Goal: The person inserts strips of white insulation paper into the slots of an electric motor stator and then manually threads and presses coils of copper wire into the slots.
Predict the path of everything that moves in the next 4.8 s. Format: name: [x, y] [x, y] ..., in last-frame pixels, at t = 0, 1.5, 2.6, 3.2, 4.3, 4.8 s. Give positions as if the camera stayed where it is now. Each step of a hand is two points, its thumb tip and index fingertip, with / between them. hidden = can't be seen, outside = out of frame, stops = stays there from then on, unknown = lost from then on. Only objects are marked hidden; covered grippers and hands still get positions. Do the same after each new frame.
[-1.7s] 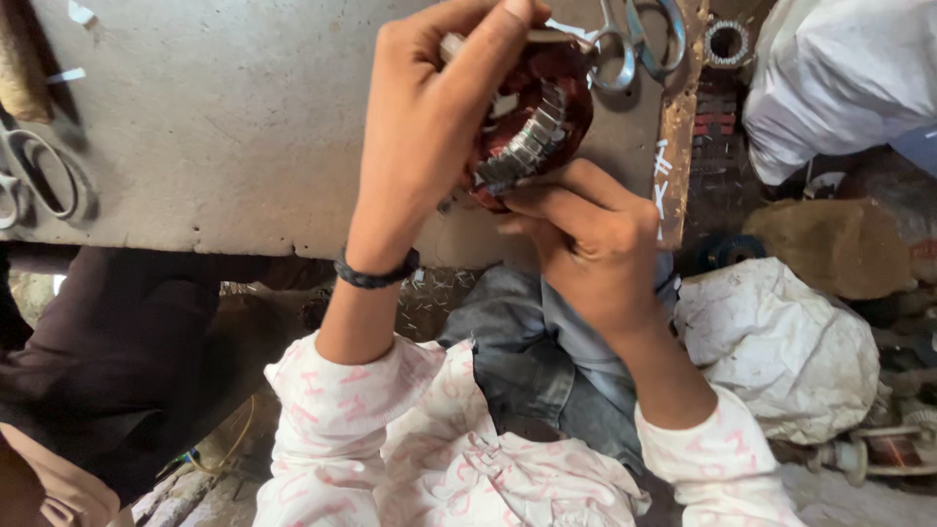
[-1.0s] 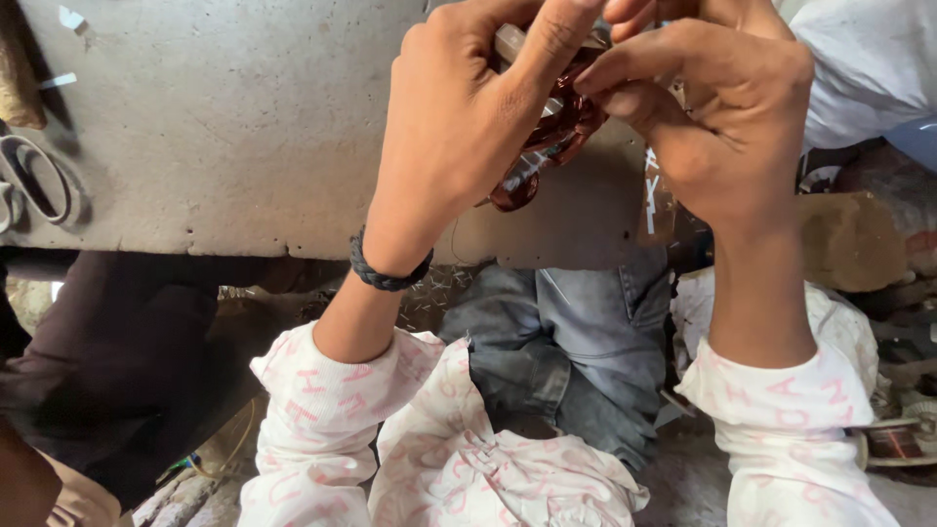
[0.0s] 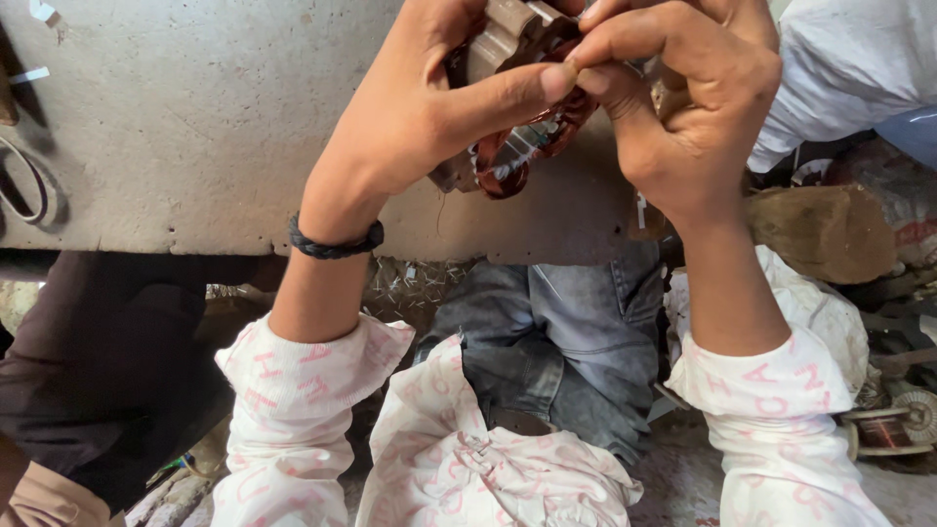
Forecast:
motor stator with copper coils: [512, 95] [498, 102] [478, 108] [484, 120] [473, 103] [477, 105]
left hand: [552, 89]/[547, 29] [528, 95]/[523, 36] [475, 44]/[503, 44] [527, 136]/[513, 53] [498, 12]/[511, 25] [511, 14]/[516, 48]
right hand: [572, 58]/[584, 63] [542, 109]/[552, 75] [512, 144]/[514, 104] [514, 160]/[533, 109] [547, 145]/[567, 115] [496, 153]/[514, 114]

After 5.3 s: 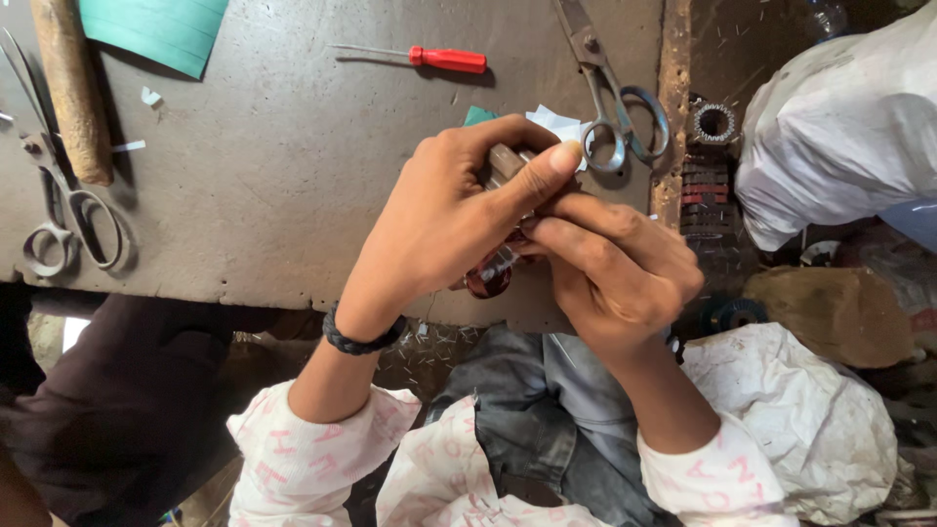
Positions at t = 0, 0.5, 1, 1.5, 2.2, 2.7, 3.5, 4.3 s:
motor stator with copper coils: [509, 214] [511, 217] [523, 222] [529, 211] [532, 209] [530, 207] [524, 207] [527, 219]
left hand: [570, 154]/[562, 156] [573, 155]/[562, 159] [595, 169]/[575, 174] [601, 147]/[581, 162] [599, 149]/[575, 151] [600, 135]/[576, 144] [582, 136]/[555, 147] [578, 171]/[561, 162]
right hand: [556, 230]/[546, 225] [535, 250]/[545, 227] [560, 242]/[581, 223] [547, 290]/[547, 263] [497, 291]/[505, 279] [554, 268]/[558, 240] [600, 241]/[627, 219] [568, 262]/[595, 230]

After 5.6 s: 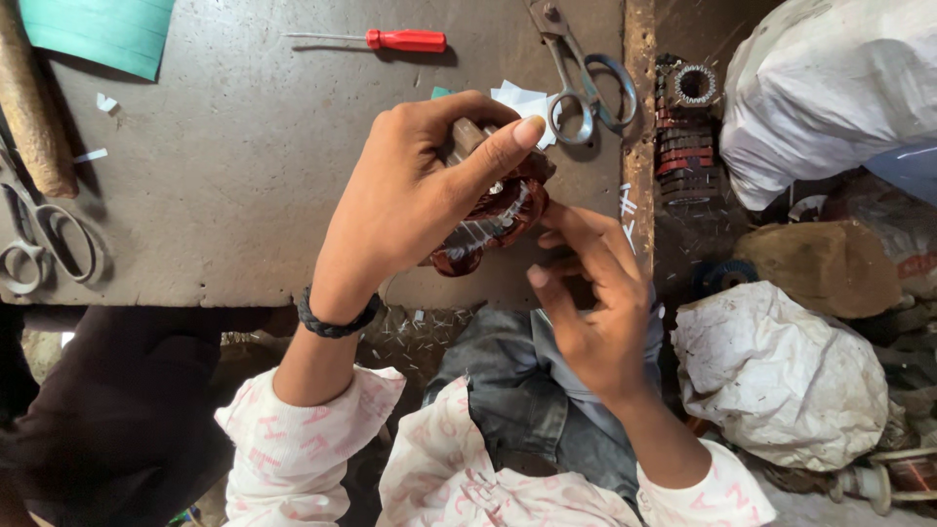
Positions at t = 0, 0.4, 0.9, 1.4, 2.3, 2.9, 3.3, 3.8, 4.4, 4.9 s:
motor stator with copper coils: [483, 195] [488, 196] [485, 197] [486, 192] [484, 188] [482, 196] [486, 194] [486, 190] [481, 184] [465, 175]
left hand: [535, 129]/[524, 127] [536, 131]/[522, 124] [531, 131]/[518, 125] [535, 129]/[521, 126] [532, 115]/[528, 122] [532, 128]/[518, 122] [543, 132]/[529, 127] [551, 131]/[526, 137] [560, 127]/[529, 121] [491, 87]/[479, 112]
right hand: [532, 267]/[548, 207] [524, 267]/[549, 190] [538, 249]/[559, 191] [535, 255]/[557, 188] [537, 232]/[553, 187] [534, 244]/[555, 196] [534, 235]/[555, 197] [540, 249]/[510, 236] [531, 232]/[506, 235] [491, 267]/[491, 239]

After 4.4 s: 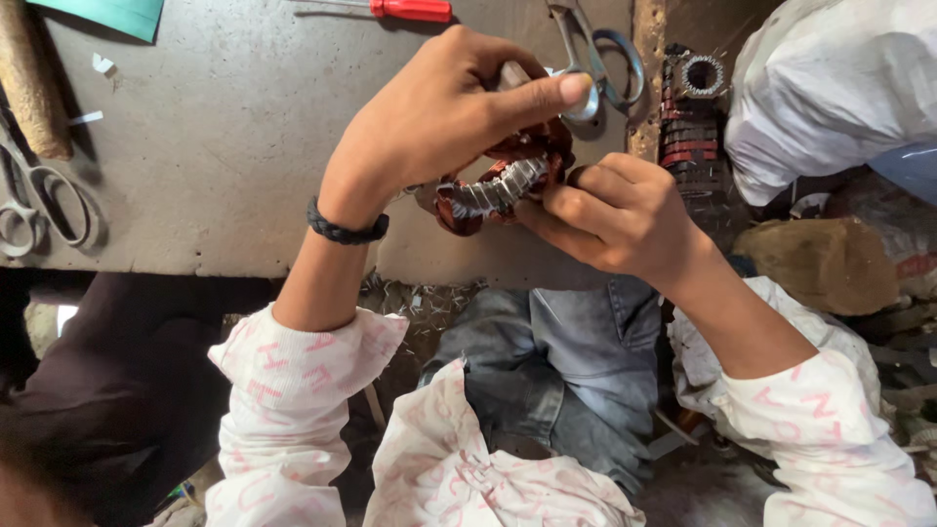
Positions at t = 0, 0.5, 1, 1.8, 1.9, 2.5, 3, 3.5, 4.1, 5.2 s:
motor stator with copper coils: [498, 154] [482, 145] [479, 146] [479, 142] [475, 133] [471, 143] [479, 151] [487, 151] [504, 157] [505, 152]
left hand: [582, 91]/[547, 94] [514, 53]/[498, 84] [515, 58]/[498, 77] [500, 43]/[495, 78] [499, 34]/[486, 86] [482, 38]/[484, 80] [485, 44]/[479, 108] [519, 63]/[514, 88] [563, 76]/[539, 92] [556, 85]/[534, 95]
right hand: [543, 206]/[519, 207] [504, 238]/[506, 208] [481, 236]/[487, 225] [464, 246]/[480, 215] [453, 233]/[469, 202] [461, 229]/[466, 210] [522, 187]/[547, 149] [501, 169]/[522, 134] [502, 174]/[535, 163] [536, 161]/[529, 153]

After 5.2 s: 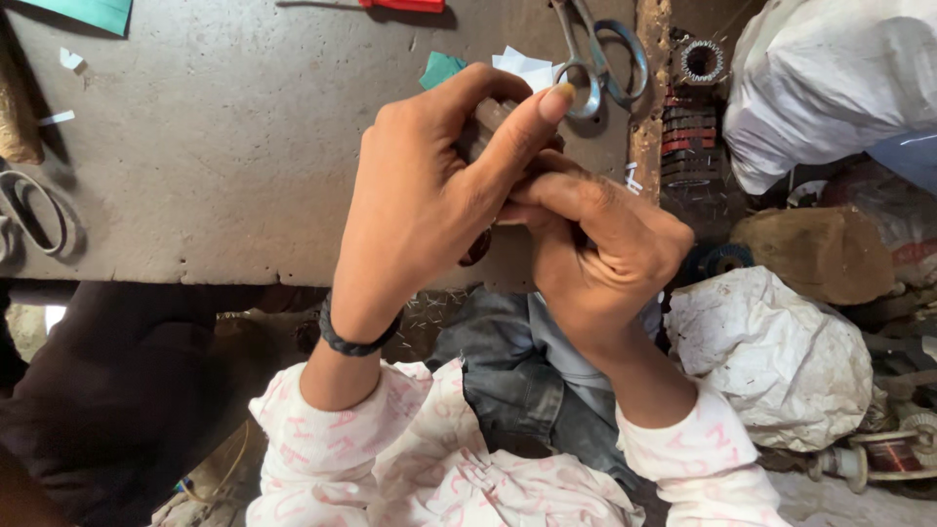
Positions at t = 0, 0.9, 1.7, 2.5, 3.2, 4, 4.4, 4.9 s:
motor stator with copper coils: [498, 173] [497, 169] [481, 176] [440, 199] [426, 188] [406, 249] [452, 241] [432, 194]
left hand: [553, 104]/[528, 108] [564, 92]/[543, 111] [532, 116]/[518, 112] [464, 192]/[441, 124] [413, 138]/[414, 111] [368, 272]/[389, 217] [455, 260]/[430, 194] [431, 218]/[342, 152]
right hand: [531, 181]/[525, 177] [531, 182]/[520, 176] [568, 204]/[580, 189] [509, 237]/[507, 223] [515, 233]/[519, 222] [513, 255]/[511, 239] [541, 89]/[547, 82] [532, 194]/[539, 185]

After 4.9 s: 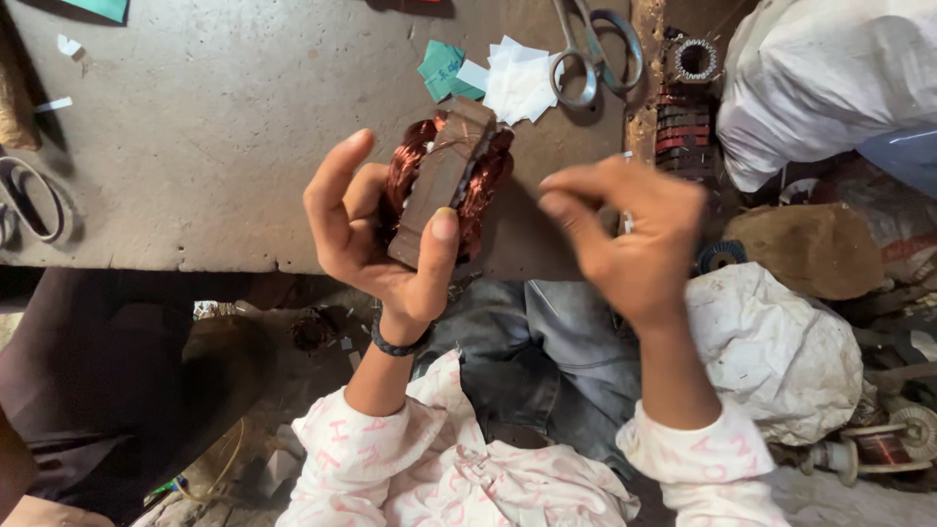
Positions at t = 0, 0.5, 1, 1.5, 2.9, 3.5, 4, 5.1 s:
motor stator with copper coils: [447, 187] [445, 194] [415, 156] [414, 139] [405, 124] [449, 162] [458, 171] [452, 178]
left hand: [445, 211]/[358, 143] [457, 225]/[367, 140] [375, 160]/[341, 91] [370, 126]/[352, 90] [369, 100]/[310, 57] [450, 175]/[367, 81] [460, 204]/[376, 95] [162, 137]/[160, 95]
right hand: [545, 190]/[552, 181] [518, 219]/[522, 205] [483, 244]/[495, 219] [429, 298]/[425, 290] [409, 306]/[422, 239] [446, 352]/[433, 338] [589, 171]/[581, 171] [552, 170]/[553, 164]

